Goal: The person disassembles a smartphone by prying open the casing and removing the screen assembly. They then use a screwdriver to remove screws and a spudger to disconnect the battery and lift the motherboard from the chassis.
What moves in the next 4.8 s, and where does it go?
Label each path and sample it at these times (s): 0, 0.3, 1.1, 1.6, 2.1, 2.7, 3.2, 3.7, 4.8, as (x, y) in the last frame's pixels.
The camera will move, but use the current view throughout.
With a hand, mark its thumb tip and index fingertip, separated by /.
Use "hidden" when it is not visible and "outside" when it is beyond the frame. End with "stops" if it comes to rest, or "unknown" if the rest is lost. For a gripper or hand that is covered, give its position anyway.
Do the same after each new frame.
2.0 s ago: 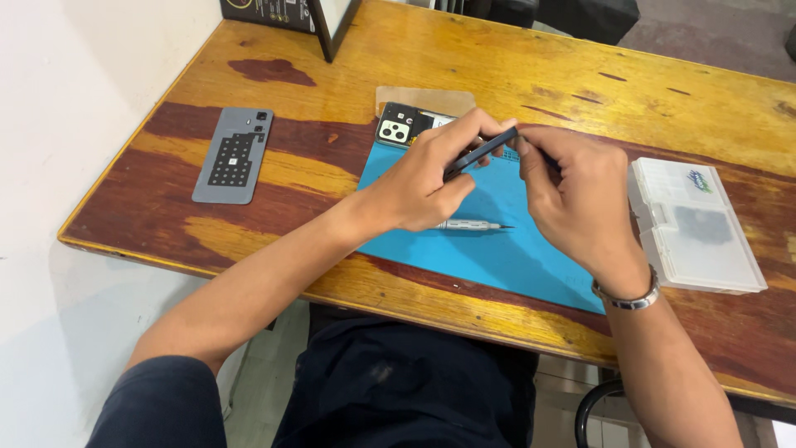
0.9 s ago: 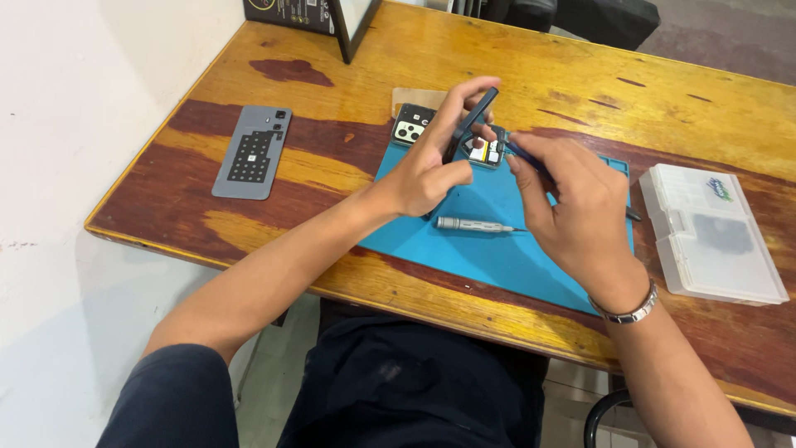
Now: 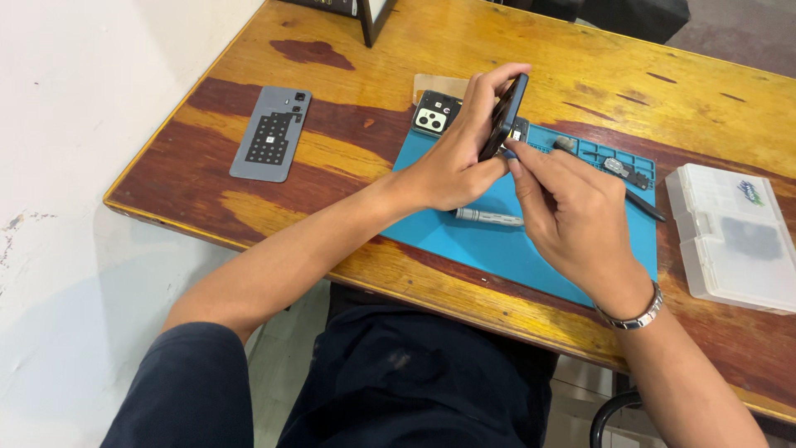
black smartphone: (502, 119) (507, 119) (511, 119) (506, 148) (501, 145) (484, 106) (462, 101) (456, 92) (456, 93)
blue metal pry tool: (511, 156) (523, 149) (527, 149) hidden hidden hidden (518, 165) (546, 189) (559, 146)
left hand: (507, 159)/(521, 73) (517, 148)/(520, 69) (517, 152)/(513, 60) (529, 160)/(553, 99) (477, 44)/(539, 133) (502, 97)/(502, 112) (454, 50)/(507, 94) (432, 43)/(487, 75) (453, 51)/(488, 72)
right hand: (513, 165)/(513, 143) (523, 158)/(525, 137) (525, 159)/(532, 141) (566, 130)/(555, 88) (572, 139)/(568, 134) (528, 160)/(528, 170) (514, 168)/(511, 157) (519, 168)/(508, 150) (571, 121)/(572, 122)

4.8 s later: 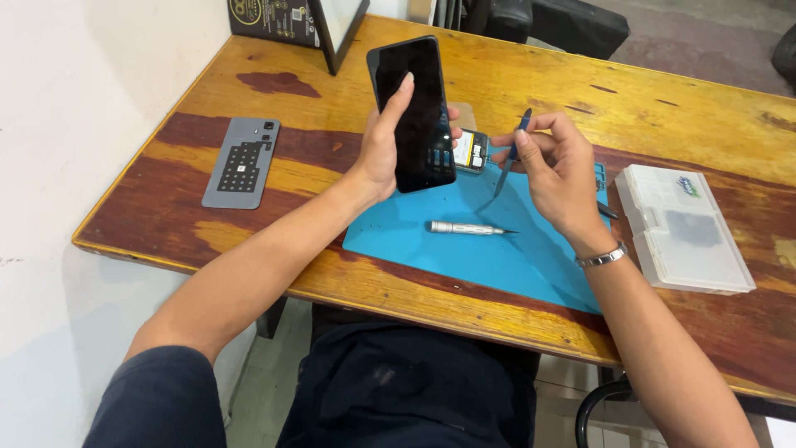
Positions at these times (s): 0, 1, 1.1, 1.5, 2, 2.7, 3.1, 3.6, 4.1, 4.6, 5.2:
black smartphone: (413, 115) (408, 107) (405, 107) (403, 104) (408, 116) (418, 123) (423, 126) (421, 122) (421, 121) (420, 120) (425, 132)
blue metal pry tool: (511, 157) (500, 188) (502, 185) (498, 189) (518, 191) (545, 194) (554, 193) (554, 194) (563, 200) (565, 202) (557, 195)
left hand: (406, 77)/(440, 94) (373, 72)/(442, 93) (372, 72)/(439, 89) (365, 70)/(431, 85) (353, 76)/(434, 93) (368, 72)/(456, 96) (376, 71)/(460, 103) (371, 65)/(460, 98) (373, 69)/(461, 92) (372, 67)/(461, 92) (382, 74)/(459, 111)
right hand: (519, 134)/(521, 135) (484, 181)/(472, 157) (485, 179)/(474, 152) (485, 186)/(472, 166) (456, 207)/(468, 161) (445, 209)/(467, 170) (444, 205)/(471, 184) (440, 205)/(470, 177) (441, 203)/(466, 157) (440, 203)/(465, 154) (441, 213)/(471, 190)

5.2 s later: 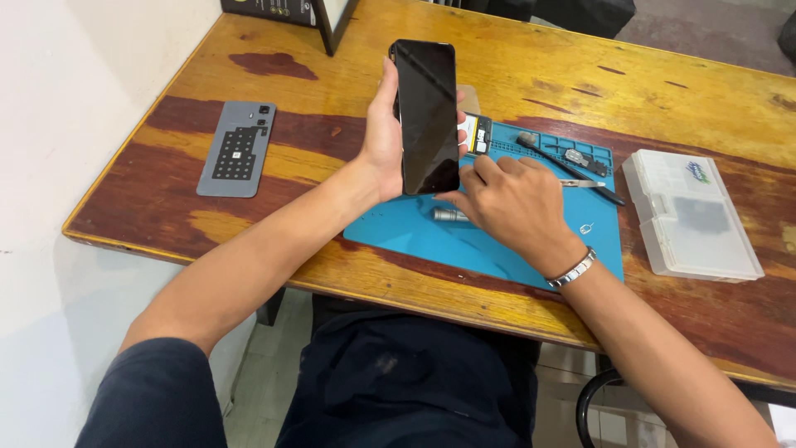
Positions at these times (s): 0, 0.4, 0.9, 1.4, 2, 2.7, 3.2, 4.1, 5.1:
black smartphone: (427, 118) (432, 121) (425, 105) (418, 98) (408, 104) (419, 115) (423, 116) (428, 115) (431, 119)
blue metal pry tool: (562, 183) (559, 181) (537, 188) (508, 174) (505, 175) (484, 183) (471, 187) (543, 211) hidden
left hand: (381, 56)/(461, 96) (388, 59)/(464, 102) (368, 57)/(462, 69) (363, 56)/(449, 59) (350, 71)/(432, 73) (370, 80)/(439, 87) (379, 82)/(438, 97) (387, 79)/(439, 99) (412, 55)/(436, 89)
right hand: (442, 202)/(473, 178) (444, 204)/(480, 198) (425, 211)/(462, 193) (481, 158)/(476, 149) (477, 158)/(472, 141) (442, 213)/(462, 180) (430, 215)/(460, 190) (428, 205)/(450, 202) (481, 169)/(469, 169)

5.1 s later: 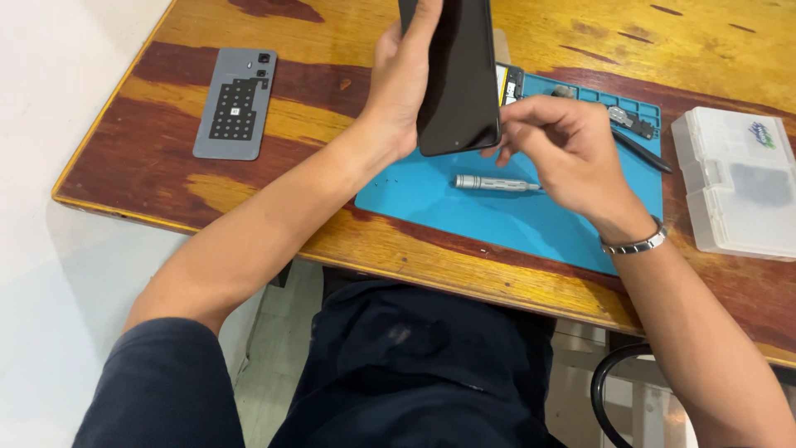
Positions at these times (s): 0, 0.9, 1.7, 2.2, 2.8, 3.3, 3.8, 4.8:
black smartphone: (455, 65) (457, 77) (433, 83) (426, 84) (366, 34) (361, 2) outside (449, 13)
black phone midframe: hidden (503, 73) (491, 60) (492, 34) (488, 29) (460, 81) (467, 73) (474, 102)
left hand: outside/(462, 27) (487, 29)/(434, 14) (438, 25)/(438, 29) (415, 12)/(450, 34) outside outside outside outside
right hand: (511, 126)/(497, 127) (497, 131)/(503, 113) (517, 105)/(510, 104) (536, 90)/(525, 90) (537, 93)/(527, 91) (506, 110)/(510, 102) (535, 102)/(541, 93) (528, 180)/(525, 163)

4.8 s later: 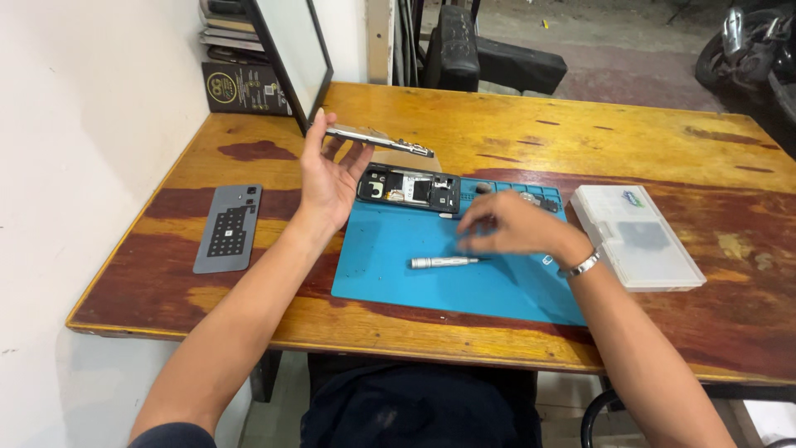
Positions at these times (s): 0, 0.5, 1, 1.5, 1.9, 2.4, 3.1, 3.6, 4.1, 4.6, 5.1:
black smartphone: (379, 142) (388, 149) (401, 159) (407, 165) (402, 179) stops
blue metal pry tool: (483, 221) (478, 218) (502, 204) (473, 220) (490, 231) (495, 204) (455, 230) (421, 252) (434, 239) (432, 286) (415, 273)
silver precision screwdriver: (448, 261) (448, 261) (448, 261) (448, 261) (514, 270) (509, 224) (523, 216) stops
left hand: (317, 116)/(335, 117) (353, 132)/(356, 123) (376, 152)/(373, 129) (392, 181)/(380, 138) (380, 202)/(378, 139) (379, 206)/(380, 152) (378, 213)/(373, 160) stops
right hand: (464, 250)/(461, 237) (489, 229)/(501, 221) (524, 210)/(516, 201) (475, 262)/(484, 244) (486, 249)/(499, 249) (502, 212)/(501, 207) (475, 246)/(476, 229) (424, 270)/(410, 244) (438, 244)/(442, 239) (446, 283)/(439, 275) (443, 283)/(436, 270)

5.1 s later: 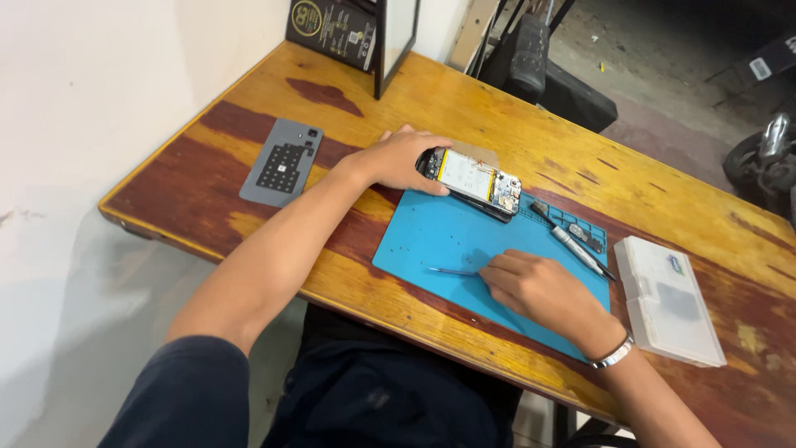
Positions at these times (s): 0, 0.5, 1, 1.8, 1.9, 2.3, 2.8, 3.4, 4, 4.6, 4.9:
blue metal pry tool: (464, 273) (457, 275) (440, 240) (414, 253) (428, 246) (457, 221) (434, 238) (460, 218) (498, 230) (467, 222) (441, 217)
right hand: (491, 291)/(488, 277) (494, 279)/(479, 264) (476, 247)/(464, 237) (426, 268)/(431, 267) (439, 262)/(442, 260) (475, 239)/(474, 232) (456, 260)/(455, 254) (483, 234)/(482, 227) (511, 259)/(508, 238) (471, 255)/(477, 251) (442, 249)/(450, 245)

